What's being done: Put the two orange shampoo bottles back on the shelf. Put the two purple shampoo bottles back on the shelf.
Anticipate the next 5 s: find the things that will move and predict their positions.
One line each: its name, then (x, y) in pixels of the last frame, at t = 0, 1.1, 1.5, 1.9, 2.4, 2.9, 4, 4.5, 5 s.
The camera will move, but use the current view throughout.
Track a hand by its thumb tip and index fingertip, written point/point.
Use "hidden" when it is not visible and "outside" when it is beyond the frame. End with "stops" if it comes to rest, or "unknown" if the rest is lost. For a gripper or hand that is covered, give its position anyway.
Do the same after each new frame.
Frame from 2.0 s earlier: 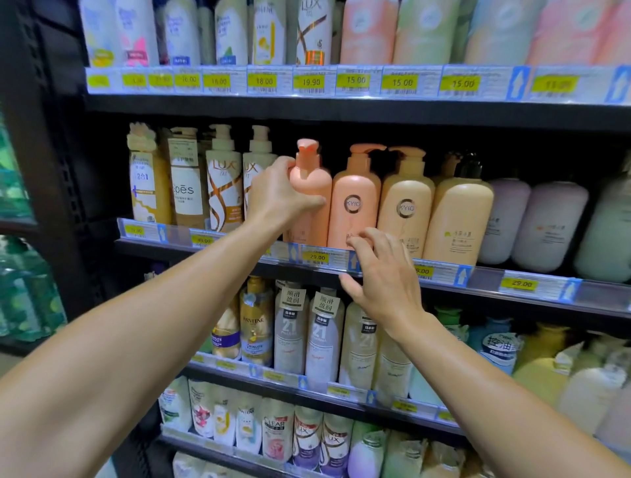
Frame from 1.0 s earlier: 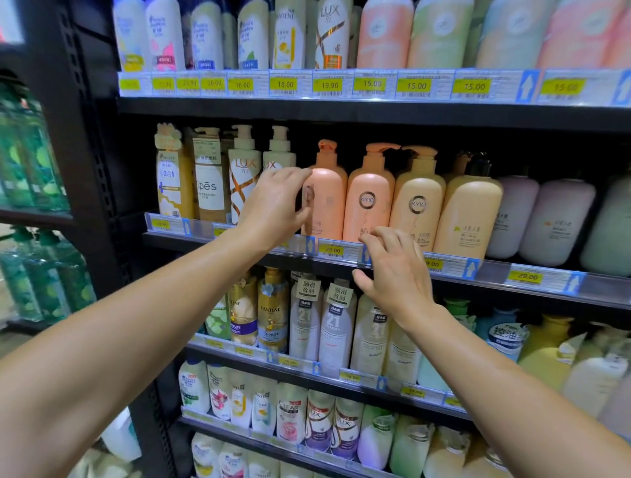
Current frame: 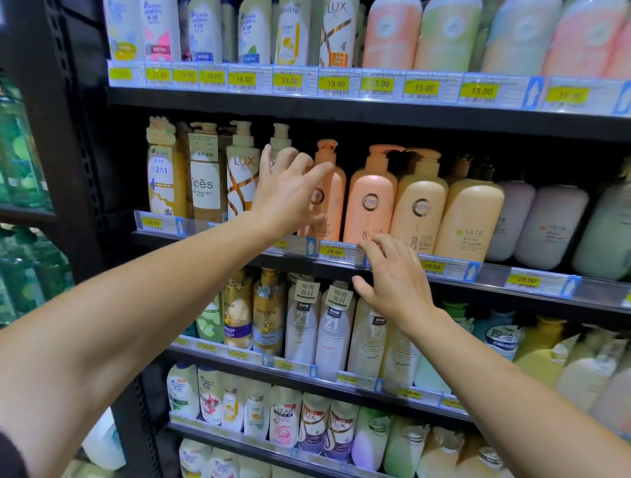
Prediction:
left hand: (324, 213)/(327, 164) (347, 293)/(351, 238) outside/(565, 399) outside outside outside outside outside outside
right hand: (359, 277)/(364, 246) (408, 312)/(425, 257) outside outside outside outside outside outside outside

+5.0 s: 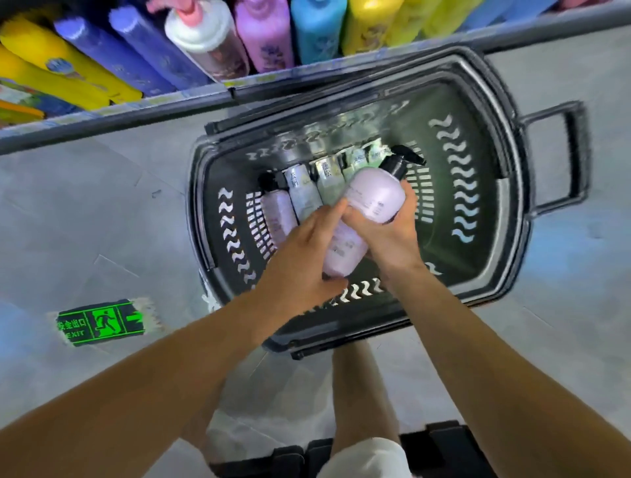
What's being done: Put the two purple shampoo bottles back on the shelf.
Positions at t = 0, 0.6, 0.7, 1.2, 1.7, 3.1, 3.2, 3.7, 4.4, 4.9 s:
purple shampoo bottle with black pump: (363, 215) (354, 204) (354, 208) (350, 210) (341, 213) hidden hidden hidden hidden hidden
left hand: (346, 283)/(343, 199) (347, 222)/(361, 216) (345, 229)/(353, 219) (297, 223)/(266, 200) (302, 221)/(262, 196) unknown
right hand: (341, 209)/(389, 179) (361, 191)/(362, 179) (353, 197)/(364, 176) (333, 208)/(365, 176) (324, 214)/(351, 181) unknown

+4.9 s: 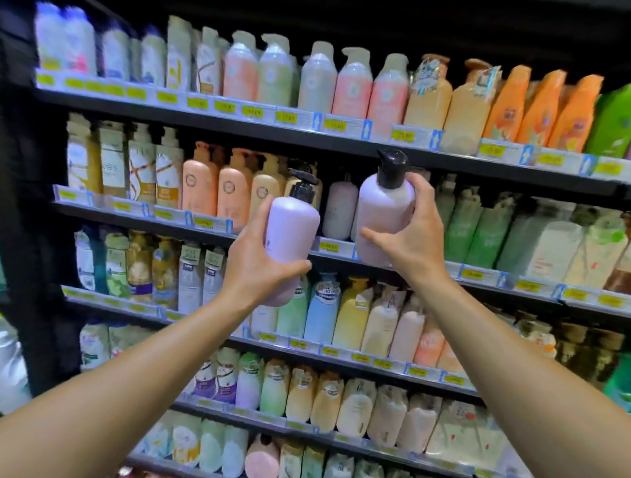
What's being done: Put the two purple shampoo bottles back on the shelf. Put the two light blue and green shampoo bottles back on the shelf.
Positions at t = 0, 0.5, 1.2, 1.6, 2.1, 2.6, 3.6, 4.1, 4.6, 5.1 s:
purple shampoo bottle with black pump: (383, 214) (350, 203) (340, 214) stops
purple shampoo bottle with black pump: (288, 244) (287, 224) (291, 218) (290, 218) (290, 216) (347, 223) (391, 201) (373, 222) stops
left hand: (310, 263)/(275, 194) (303, 239)/(278, 182) (305, 232)/(281, 185) (304, 231)/(281, 183) (306, 231)/(283, 182) (349, 257)/(329, 197) (333, 261)/(328, 235) (327, 265)/(328, 241) (327, 264)/(328, 240) (337, 265)/(336, 235)
right hand: (361, 230)/(402, 178) (338, 220)/(362, 179) (342, 215)/(363, 185) (330, 211)/(355, 191) (338, 206)/(362, 184) (352, 217)/(356, 210) (375, 213)/(413, 176) (363, 217)/(390, 195) (362, 220)/(391, 195) (369, 271)/(387, 234)

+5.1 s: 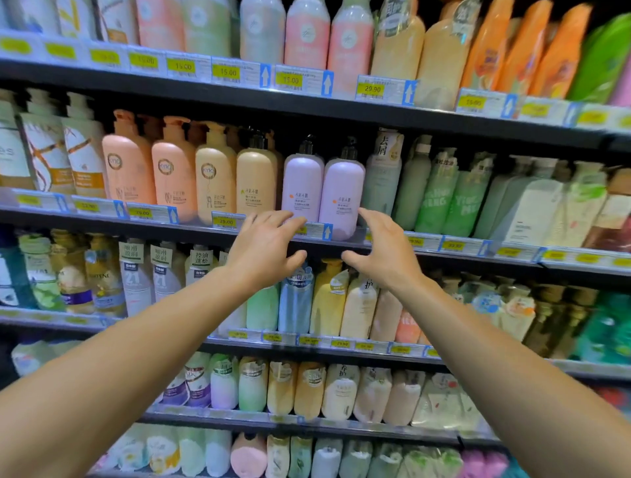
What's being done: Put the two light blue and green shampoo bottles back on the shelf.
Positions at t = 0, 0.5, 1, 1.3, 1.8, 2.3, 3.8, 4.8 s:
left hand: (304, 248)/(301, 213) (377, 380)/(375, 327) outside outside outside outside outside outside
right hand: (342, 251)/(359, 208) (407, 405)/(417, 340) outside outside outside outside outside outside

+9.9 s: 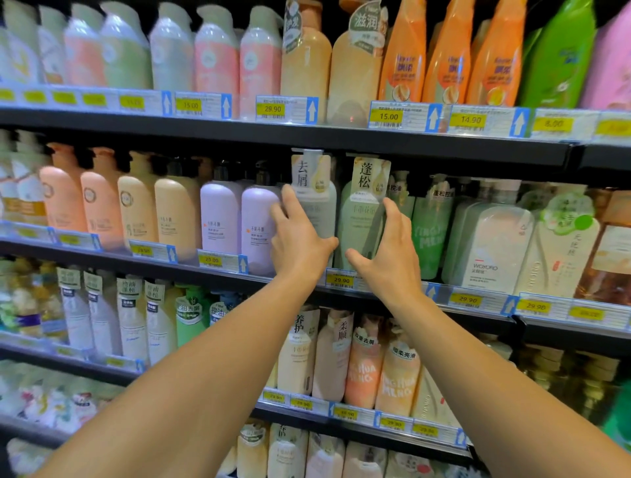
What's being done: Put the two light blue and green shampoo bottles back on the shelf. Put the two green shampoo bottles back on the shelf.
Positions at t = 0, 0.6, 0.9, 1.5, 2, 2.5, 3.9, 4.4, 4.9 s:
left hand: (336, 236)/(288, 183) (338, 240)/(295, 182) (329, 249)/(307, 191) (298, 322)/(293, 247) outside/(397, 437) outside outside outside outside
right hand: (346, 247)/(385, 197) (348, 257)/(382, 205) (353, 269)/(383, 215) (345, 342)/(381, 268) outside outside outside outside outside

